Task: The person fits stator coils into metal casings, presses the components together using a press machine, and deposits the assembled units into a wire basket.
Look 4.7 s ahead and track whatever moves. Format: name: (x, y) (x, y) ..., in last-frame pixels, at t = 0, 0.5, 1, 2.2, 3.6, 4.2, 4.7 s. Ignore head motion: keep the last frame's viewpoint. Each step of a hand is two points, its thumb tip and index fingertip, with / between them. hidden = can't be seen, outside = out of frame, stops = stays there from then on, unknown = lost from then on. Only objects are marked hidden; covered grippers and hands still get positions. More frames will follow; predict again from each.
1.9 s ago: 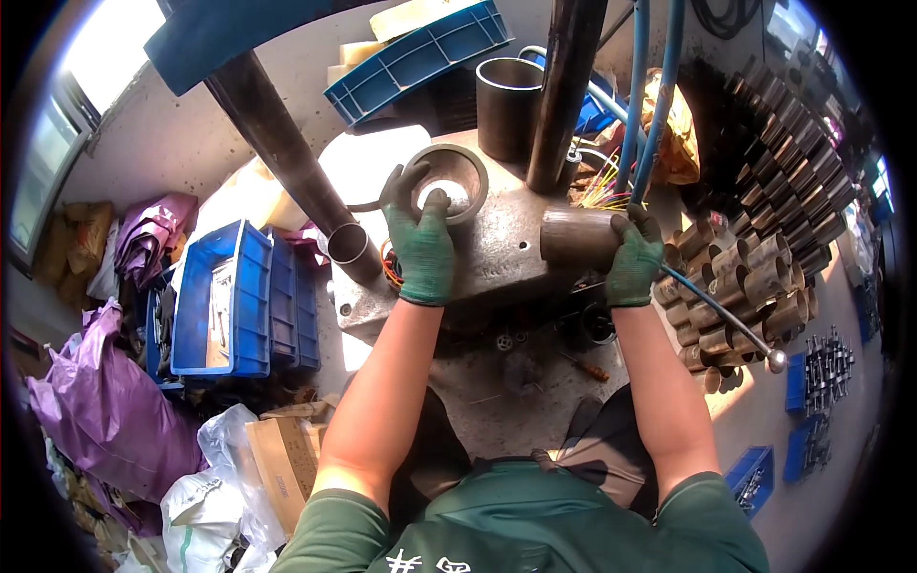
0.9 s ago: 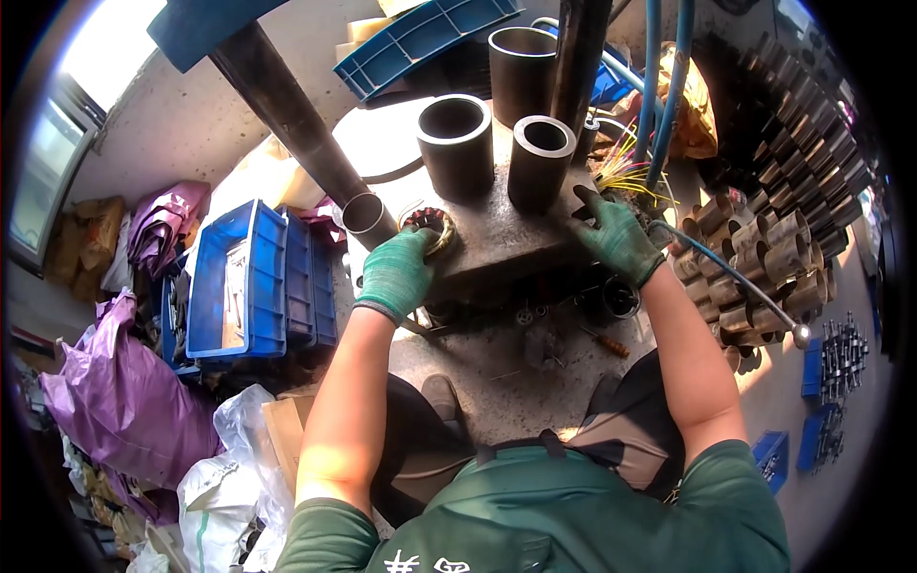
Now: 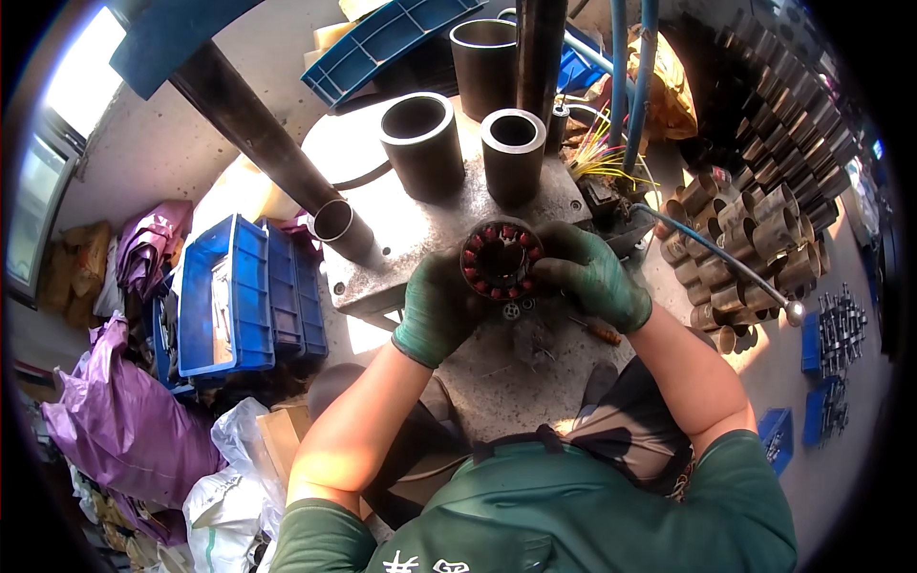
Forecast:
stator coil with red windings: (502, 259) (507, 257) (506, 260) (513, 276) (687, 518) (627, 553) (611, 559)
left hand: (476, 264)/(506, 242) (462, 252)/(495, 248) (494, 280)/(507, 237) (508, 285)/(507, 245) (482, 337)/(495, 317) (445, 346)/(454, 332) (429, 335)/(440, 323)
right hand: (537, 270)/(521, 245) (551, 280)/(538, 237) (562, 265)/(543, 218) (520, 293)/(521, 246) (686, 513)/(693, 510) (624, 551)/(620, 558) (610, 560)/(604, 563)

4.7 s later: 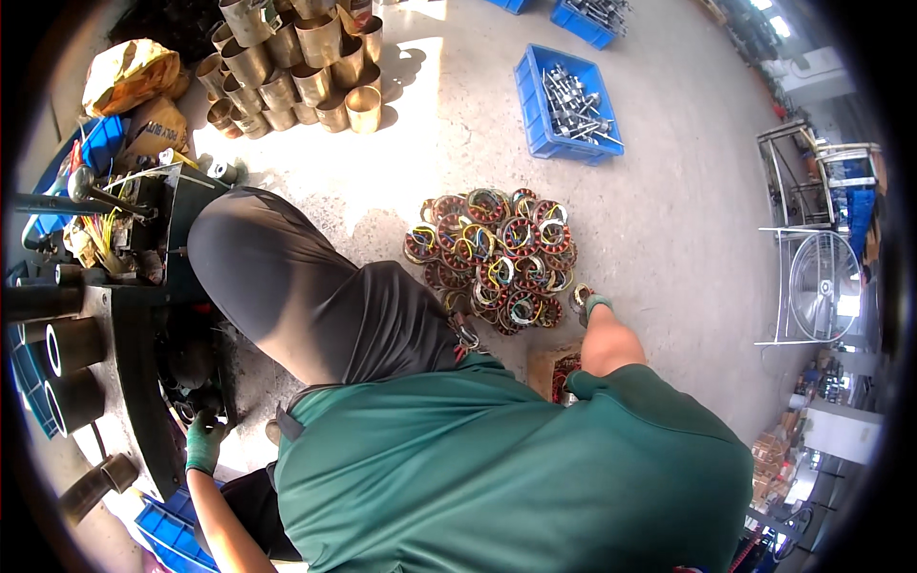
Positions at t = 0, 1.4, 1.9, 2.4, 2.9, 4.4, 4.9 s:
cylindrical metal motor casing: hidden outside outside outside outside outside (115, 444)
left hand: (223, 424)/(219, 408) (144, 469)/(131, 466) outside outside outside outside (124, 520)/(126, 512)
right hand: (584, 300)/(585, 306) (367, 80)/(364, 84) (178, 289)/(177, 291) (199, 287)/(199, 284) (197, 284)/(196, 278) (189, 328)/(185, 331) (97, 392)/(118, 425)

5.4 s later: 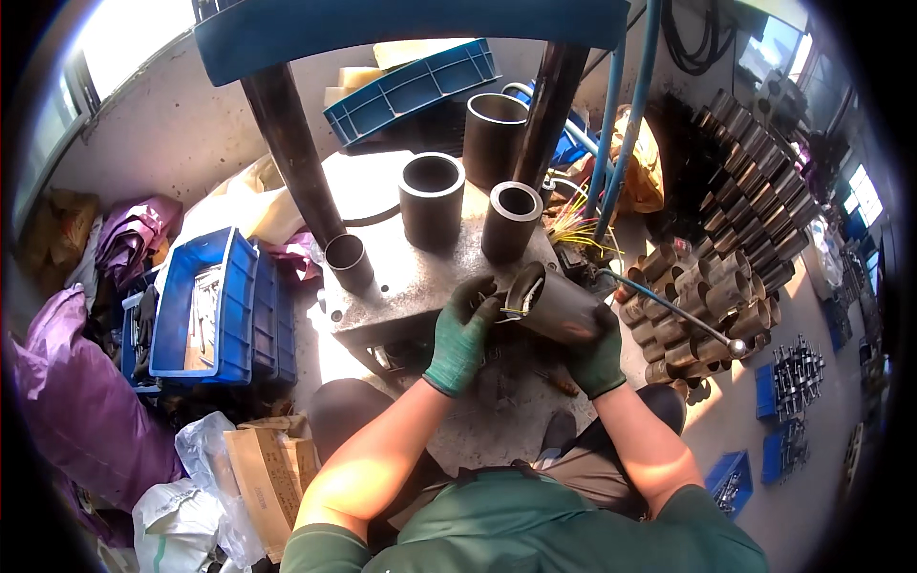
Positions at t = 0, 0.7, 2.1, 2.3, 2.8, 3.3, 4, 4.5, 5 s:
narrow thick-walled steel sleeve: (510, 221) (510, 221) (510, 221) (510, 221) (510, 221) (510, 213) (485, 136) (424, 62) (443, 88)
cylindrical metal motor casing: (555, 304) (493, 153) (434, 148) stops
press lever with ball knob: (676, 309) hidden (653, 299) (670, 305) (665, 241) (664, 242) (665, 258) stops
left hand: (494, 300)/(491, 284) (548, 336)/(546, 321) (542, 356)/(544, 341) (532, 353)/(533, 337) (493, 320)/(477, 287) (522, 239)/(477, 196) (455, 177)/(408, 125) (404, 65)/(374, 43) (428, 101)/(380, 78)
right hand: (603, 304)/(560, 291) (527, 126)/(514, 130) (689, 279)/(695, 254) (736, 336)/(740, 318) (722, 202)/(746, 193) (721, 199)/(745, 190) (736, 205)/(732, 197) stops

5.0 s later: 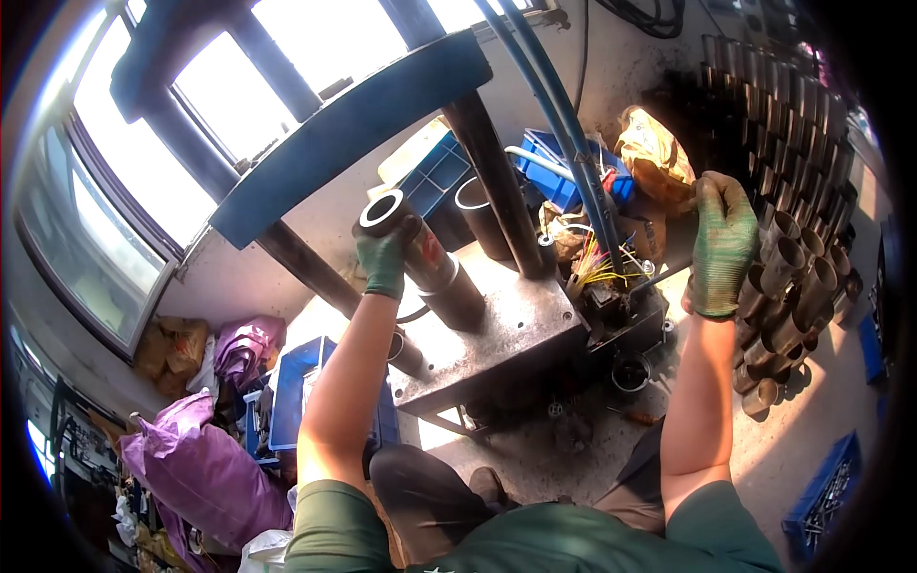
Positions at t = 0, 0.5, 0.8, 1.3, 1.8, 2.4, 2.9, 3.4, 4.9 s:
small thin-walled steel tube: (404, 354) (390, 353) (394, 339) (352, 198) (367, 186) (370, 183) (370, 187) (371, 193) (391, 220)
press lever with ball knob: (669, 272) (659, 276) (658, 286) (663, 294) (647, 318) (660, 356) (672, 347) (666, 353) (650, 357)
left hand: (411, 219)/(376, 211) (407, 340)/(374, 338) (407, 325)/(385, 320) (373, 181)/(365, 182) (404, 189)/(375, 195) (410, 186)/(383, 191) (411, 186)/(384, 193) (416, 188)/(385, 192) (424, 215)/(386, 213)
right hand: (705, 181)/(698, 179) (702, 195)/(697, 189) (688, 197)/(690, 194) (690, 217)/(694, 187) (695, 294)/(689, 280) (705, 409)/(716, 401) (718, 391)/(715, 374) (716, 395)/(724, 390) (688, 416)/(706, 415)

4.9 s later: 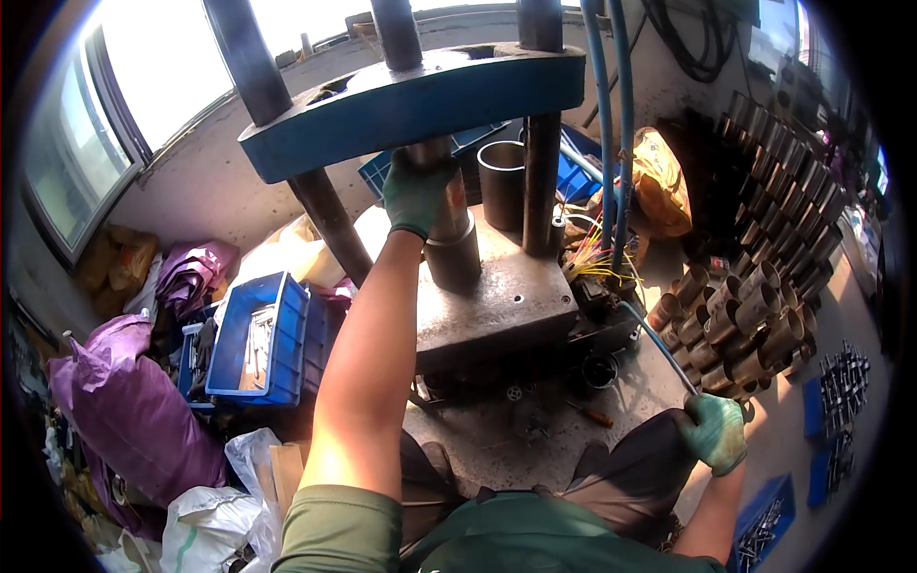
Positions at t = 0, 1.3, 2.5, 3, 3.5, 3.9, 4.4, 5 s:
small thin-walled steel tube: (427, 153) (494, 230) (375, 304) stops
cylindrical metal motor casing: (449, 209) (449, 209) (444, 197) (428, 179) (543, 272) (544, 328) (518, 322) (465, 310)
press lever with ball knob: (663, 351) (668, 261) (680, 328) stops
left hand: (457, 160)/(411, 147) (515, 256)/(466, 193) (468, 282)/(456, 264) (482, 281)/(474, 263) (509, 321)/(506, 287) (545, 364)/(516, 309) (522, 343)/(506, 312) (417, 299)/(484, 301)
right hand: (677, 414)/(691, 416) (678, 167)/(697, 153) (448, 206)/(474, 141) (447, 128)/(433, 133) (586, 253)/(553, 250) (573, 329)/(536, 319) (551, 344)/(543, 322) (538, 369)/(526, 352)

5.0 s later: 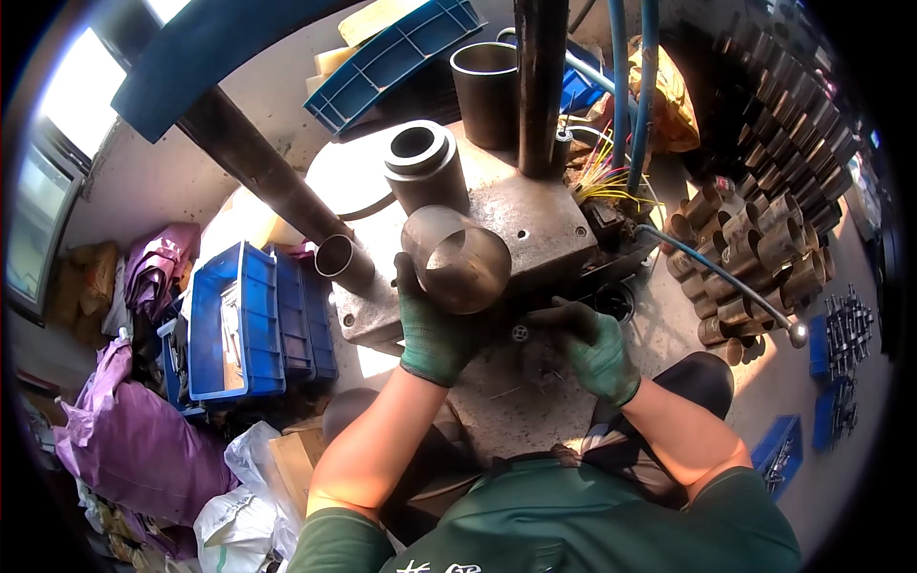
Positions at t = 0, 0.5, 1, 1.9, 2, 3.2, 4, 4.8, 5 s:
wide thick-walled steel sleeve: (427, 176) (427, 176) (427, 176) (427, 176) (427, 176) (427, 176) (427, 176) (474, 191) (500, 207)
cylindrical metal motor casing: (456, 259) (500, 284) (534, 310) (692, 408) (692, 411) (705, 341) hidden hidden hidden
left hand: (390, 256)/(478, 244) (517, 320)/(485, 255) (545, 349)/(523, 276) (480, 409)/(490, 384) (479, 412)/(488, 387) (475, 387)/(477, 364) (418, 231)/(407, 219) (418, 196)/(419, 187) (425, 200)/(417, 185)
right hand: (557, 328)/(540, 308) (584, 290)/(569, 268) (572, 309)/(560, 288) (698, 403)/(692, 406) (699, 404)/(693, 408) (704, 360)/(702, 362) (536, 253)/(523, 210) (501, 180)/(514, 124) (544, 188)/(550, 146)

